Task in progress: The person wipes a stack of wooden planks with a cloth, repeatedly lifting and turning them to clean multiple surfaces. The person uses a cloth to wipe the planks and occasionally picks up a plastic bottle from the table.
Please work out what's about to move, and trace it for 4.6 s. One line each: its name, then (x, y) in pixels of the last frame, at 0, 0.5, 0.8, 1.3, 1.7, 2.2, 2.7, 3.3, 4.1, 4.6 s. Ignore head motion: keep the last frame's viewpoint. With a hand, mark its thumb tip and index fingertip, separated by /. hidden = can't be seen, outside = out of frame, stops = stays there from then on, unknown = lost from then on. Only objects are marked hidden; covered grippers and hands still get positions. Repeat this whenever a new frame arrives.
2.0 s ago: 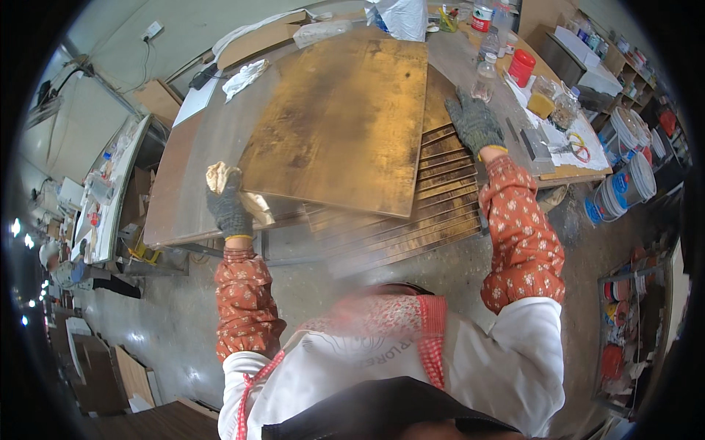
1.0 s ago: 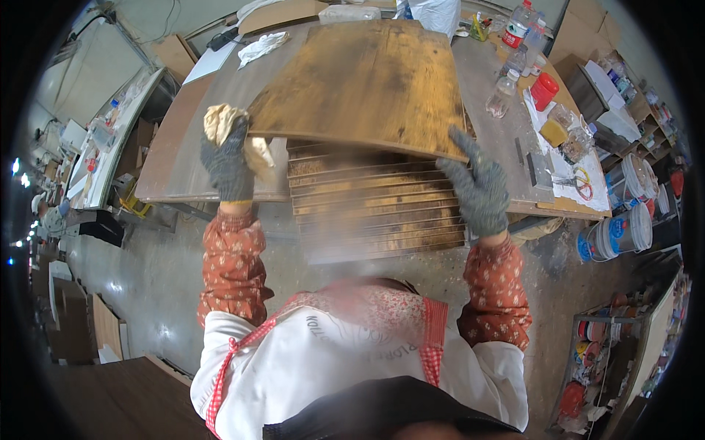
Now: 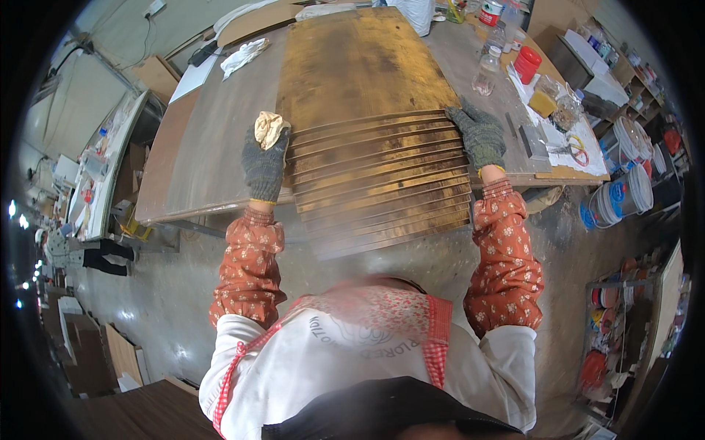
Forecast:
cream wiping cloth: (269, 129) (237, 140) (348, 180) (471, 95) (317, 128) (384, 122) (452, 103) (471, 110) (288, 154) (324, 144)
left hand: (286, 129)/(266, 121) (251, 135)/(241, 128) (334, 156)/(339, 133) (290, 92)/(274, 83) (297, 116)/(301, 98) (298, 110)/(297, 89) (293, 100)/(289, 89) (298, 115)/(296, 90) (304, 99)/(305, 85) (327, 100)/(327, 85)
right hand: (447, 114)/(460, 102) (469, 121)/(476, 108) (367, 185)/(382, 123) (466, 110)/(482, 83) (339, 146)/(318, 126) (395, 141)/(378, 125) (452, 115)/(454, 96) (459, 115)/(474, 106) (310, 153)/(297, 146) (337, 145)/(311, 130)

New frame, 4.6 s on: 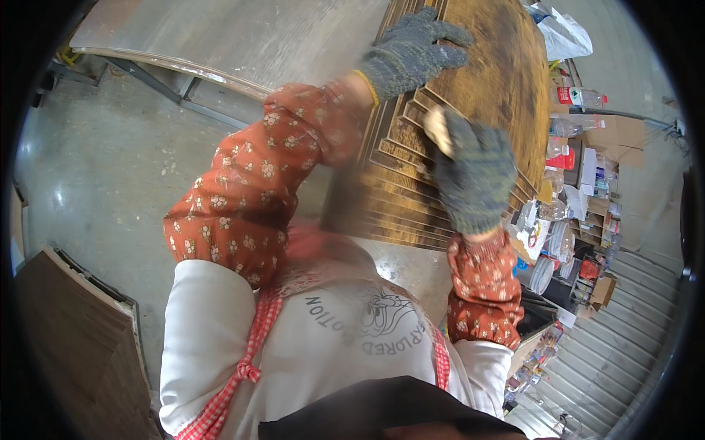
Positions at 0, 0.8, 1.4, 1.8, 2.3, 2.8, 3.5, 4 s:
cream wiping cloth: (437, 129) (479, 158) (524, 226) (546, 198) (554, 130) (556, 174) (549, 184) (561, 187)
left hand: (451, 64)/(465, 51) (445, 55)/(461, 48) (414, 31)/(413, 14) (388, 22)/outside (399, 25)/(381, 4) (404, 26)/(386, 6) (401, 27)/(384, 6) (436, 79)/(432, 46)
right hand: (447, 141)/(443, 103) (478, 177)/(490, 154) (540, 226)/(538, 215) (565, 196)/(559, 180) (547, 135)/(558, 120) (574, 160)/(573, 156) (557, 168)/(563, 163) (562, 186)/(573, 181)

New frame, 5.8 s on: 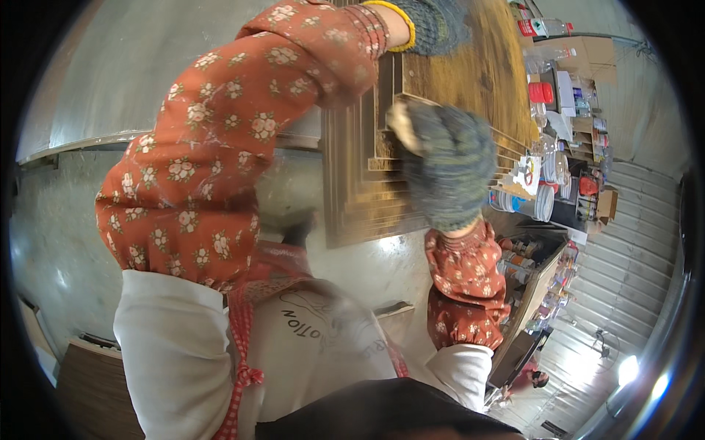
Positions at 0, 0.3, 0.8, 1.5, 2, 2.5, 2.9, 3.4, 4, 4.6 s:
cream wiping cloth: (401, 124) (437, 128) (466, 160) (433, 135) (410, 127) (414, 123) (432, 123) (468, 129) (530, 157) (482, 146)
left hand: (461, 31)/(438, 11) (469, 24)/(453, 3) (469, 20)/outside (469, 21)/outside (473, 22)/(456, 2) (475, 19)/outside (476, 15)/outside (472, 19)/outside outside outside
right hand: (417, 143)/(407, 104) (425, 129)/(426, 111) (483, 145)/(478, 121) (444, 148)/(438, 116) (418, 142)/(417, 110) (421, 145)/(417, 102) (437, 130)/(419, 99) (457, 122)/(464, 106) (529, 150)/(533, 149) (458, 154)/(474, 144)

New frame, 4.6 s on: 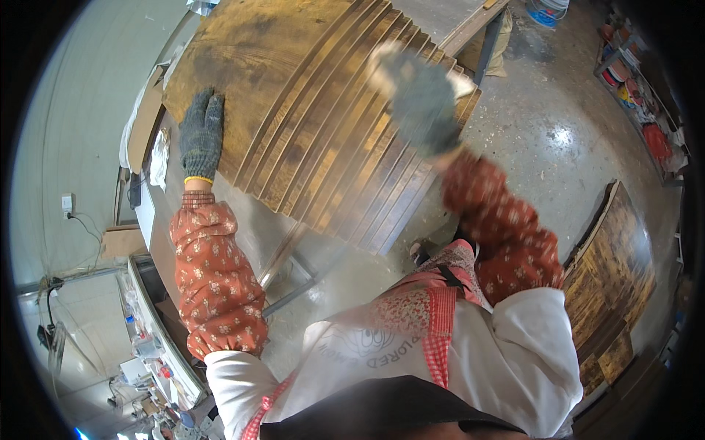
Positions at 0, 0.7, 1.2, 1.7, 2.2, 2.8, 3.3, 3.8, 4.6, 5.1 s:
cream wiping cloth: (386, 64) (375, 186) (412, 154) (431, 129) (463, 73) (479, 63) (446, 18) outside (442, 90) (417, 38)
left hand: (217, 101)/(210, 91) (216, 98)/(211, 90) (217, 100)/(210, 90) (217, 100)/(210, 92) (215, 103)/(209, 94) (205, 127)/(196, 122) (352, 84)/(322, 59) (450, 4)/outside (461, 98)/(435, 101) (431, 57)/(411, 57)
right hand: (389, 94)/(380, 75) (371, 184)/(358, 163) (397, 183)/(388, 151) (425, 156)/(419, 130) (472, 94)/(467, 67) (479, 69)/(468, 50) (451, 13)/outside (405, 4)/(388, 8) (351, 5)/outside outside

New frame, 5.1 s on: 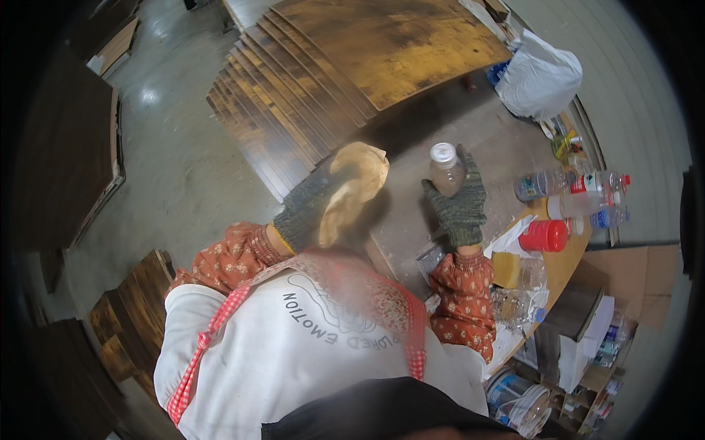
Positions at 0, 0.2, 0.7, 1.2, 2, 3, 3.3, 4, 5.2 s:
cream wiping cloth: (355, 187) (370, 191) (400, 197) (409, 155) (254, 81) (280, 44) (279, 49) (270, 39) (359, 163)
small clear plastic bottle with white cap: (446, 172) (428, 193) (430, 191) (478, 172) (464, 164) hidden hidden hidden hidden
left hand: (322, 187)/(335, 172) (348, 182)/(364, 174) (407, 186)/(415, 165) (401, 151)/(417, 146) (251, 76)/(249, 65) outside outside outside outside/(278, 0)
right hand: (426, 182)/(461, 147) (430, 211)/(451, 165) (449, 199)/(446, 161) (463, 177)/(483, 157) (472, 163)/(508, 160) (286, 40)/(274, 26) (286, 44)/(278, 28) (275, 33)/(269, 24) (369, 114)/(410, 100)

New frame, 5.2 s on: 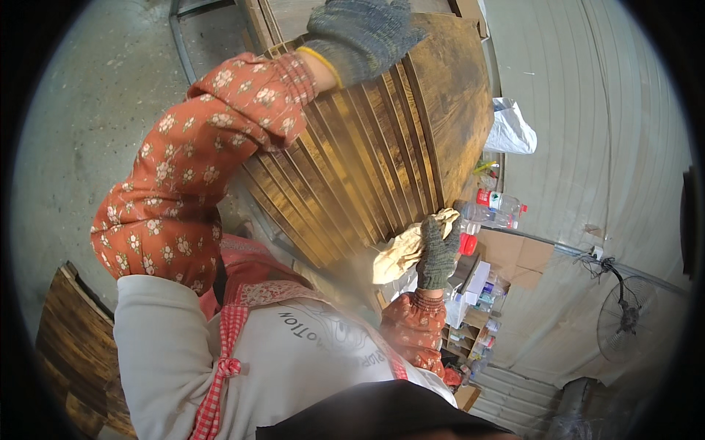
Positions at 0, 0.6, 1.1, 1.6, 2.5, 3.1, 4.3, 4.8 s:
cream wiping cloth: (408, 249) (424, 230) (403, 237) (396, 246) (378, 244) (361, 214) (373, 241) (405, 250)
brown wood-grain plank: (454, 99) (438, 81) (414, 98) (413, 117) (438, 197) (450, 196) (450, 196) (446, 186)
left hand: (406, 28)/(385, 11) (406, 39)/(397, 15) (385, 87)/(367, 52) (371, 99)/(362, 72) (380, 211)/(405, 225) (377, 194)/(407, 217) (372, 193)/(407, 211) (364, 184)/(420, 164)
right hand: (428, 220)/(448, 207) (450, 203)/(443, 200) (425, 216)/(427, 203) (419, 235)/(423, 229) (382, 246)/(394, 246) (378, 212)/(399, 219) (416, 238)/(420, 239) (445, 255)/(447, 253)

